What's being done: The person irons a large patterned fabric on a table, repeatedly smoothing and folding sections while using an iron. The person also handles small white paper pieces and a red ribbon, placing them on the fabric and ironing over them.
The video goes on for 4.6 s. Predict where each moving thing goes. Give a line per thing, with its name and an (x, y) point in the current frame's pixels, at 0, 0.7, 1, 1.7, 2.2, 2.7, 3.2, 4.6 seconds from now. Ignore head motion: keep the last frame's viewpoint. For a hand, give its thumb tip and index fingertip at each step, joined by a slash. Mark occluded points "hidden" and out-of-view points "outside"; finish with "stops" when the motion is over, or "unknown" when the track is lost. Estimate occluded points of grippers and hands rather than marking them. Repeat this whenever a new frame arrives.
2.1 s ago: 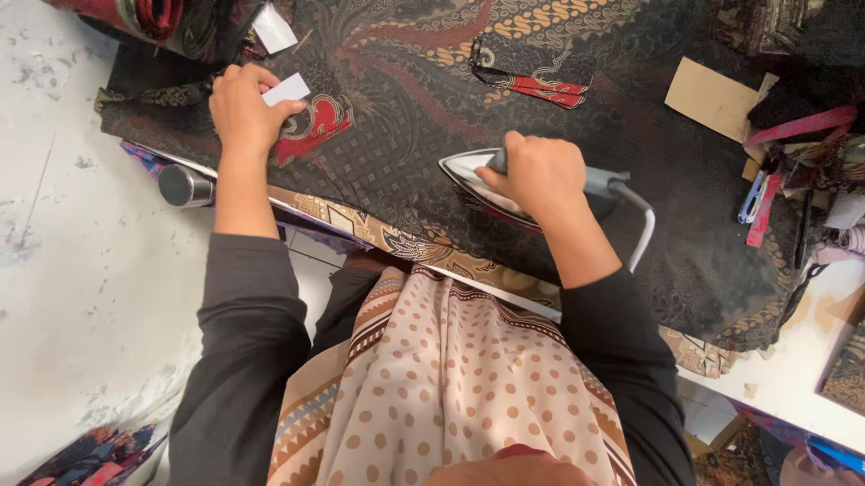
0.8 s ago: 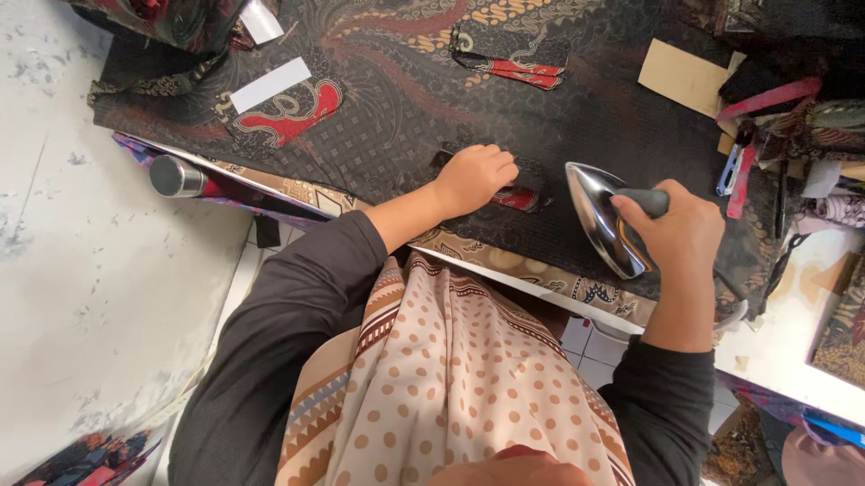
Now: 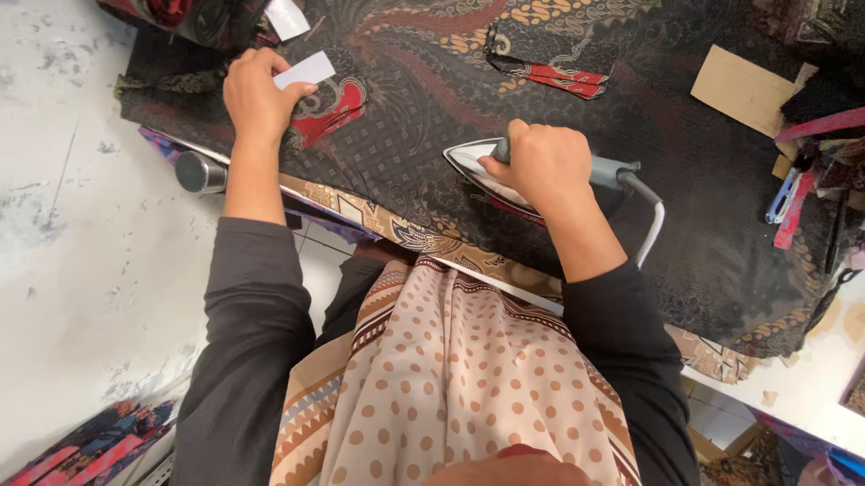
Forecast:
clothes iron with grey handle: (524, 177) (680, 247) (695, 252) (612, 232) (507, 169) (687, 268) (788, 279) (800, 263)
batik fabric piece with white strip: (314, 100) (326, 65) (527, 204) (516, 207) (521, 209) (526, 212) (556, 187) hidden
batik fabric piece with white strip: hidden (313, 109) (313, 109) (313, 109) (313, 109) (313, 109) (313, 109) (388, 106)
left hand: (310, 89)/(281, 72) (300, 56)/(304, 47) (536, 182)/(534, 174) (519, 207)/(522, 192) (449, 111)/(454, 101) (523, 211)/(539, 176) (528, 175)/(547, 158) (381, 125)/(383, 116)
right hand: (483, 162)/(524, 151) (653, 210)/(700, 212) (671, 216)/(715, 223) (583, 214)/(623, 212) (462, 157)/(496, 140) (666, 234)/(709, 242) (846, 326)/(809, 306) outside/(854, 280)

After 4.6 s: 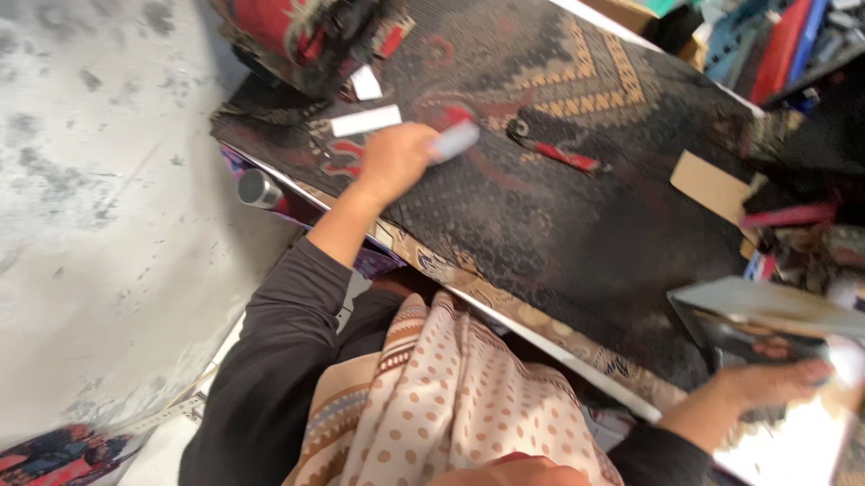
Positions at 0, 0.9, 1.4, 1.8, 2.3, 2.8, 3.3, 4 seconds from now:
clothes iron with grey handle: (764, 327) (663, 308) (561, 239) (568, 258) (654, 306) (657, 308) (597, 263) (601, 271)
batik fabric piece with white strip: (443, 135) (549, 263) hidden hidden hidden hidden hidden hidden
batik fabric piece with white strip: (354, 140) (354, 140) (369, 136) (395, 115) (540, 252) (544, 256) (522, 240) (522, 240)
left hand: (432, 152)/(433, 146) (535, 252)/(539, 251) (373, 132)/(362, 108) (387, 114)/(387, 104) (557, 233)/(555, 227) (543, 259)/(545, 256) (481, 181)/(485, 175) (383, 126)/(389, 122)
right hand: (836, 368)/(809, 346) (651, 291)/(685, 290) (528, 228)/(564, 222) (532, 245)/(568, 243) (633, 276)/(671, 283) (639, 278)/(677, 289) (567, 247)/(602, 247) (572, 248)/(605, 250)

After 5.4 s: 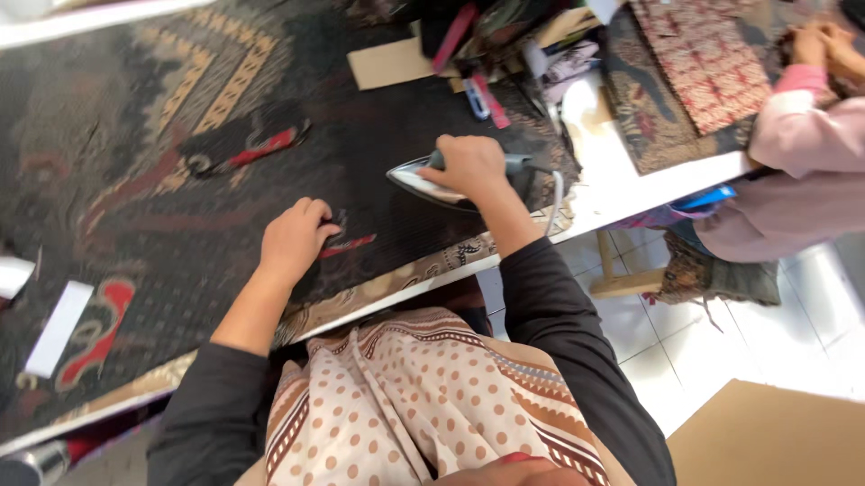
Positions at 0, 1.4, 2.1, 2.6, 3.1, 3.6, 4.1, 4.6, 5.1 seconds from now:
clothes iron with grey handle: (453, 178) (310, 232) (501, 103) (537, 122) (530, 137) (400, 237) (313, 270) (625, 95) (652, 134)
batik fabric piece with white strip: (77, 331) (107, 315) (92, 325) (353, 264) (357, 252) (338, 274) (339, 253) (341, 233) (351, 255)
left hand: (340, 226)/(326, 215) (71, 324)/(38, 329) (61, 343)/(52, 344) (341, 245)/(334, 238) (347, 263)/(346, 259) (327, 278)/(316, 268) (144, 297)/(139, 293) (256, 245)/(253, 239) (338, 262)/(330, 246)
right hand: (419, 171)/(448, 154) (277, 258)/(293, 228) (546, 83)/(560, 71) (584, 115)/(563, 113) (576, 133)/(558, 131) (366, 254)/(388, 224) (281, 290)/(297, 255) (642, 70)/(653, 87) (602, 99)/(653, 83)

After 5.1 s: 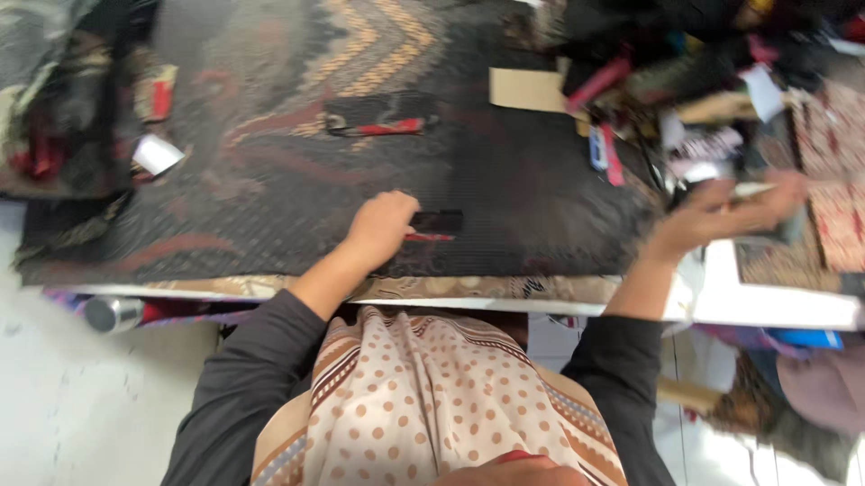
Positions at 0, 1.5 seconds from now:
stack of black and red fabric pieces: (380, 116) (415, 205)
left hand: (411, 227)/(410, 211) (412, 218)/(378, 167)
right hand: (715, 162)/(774, 160) (406, 202)/(402, 184)

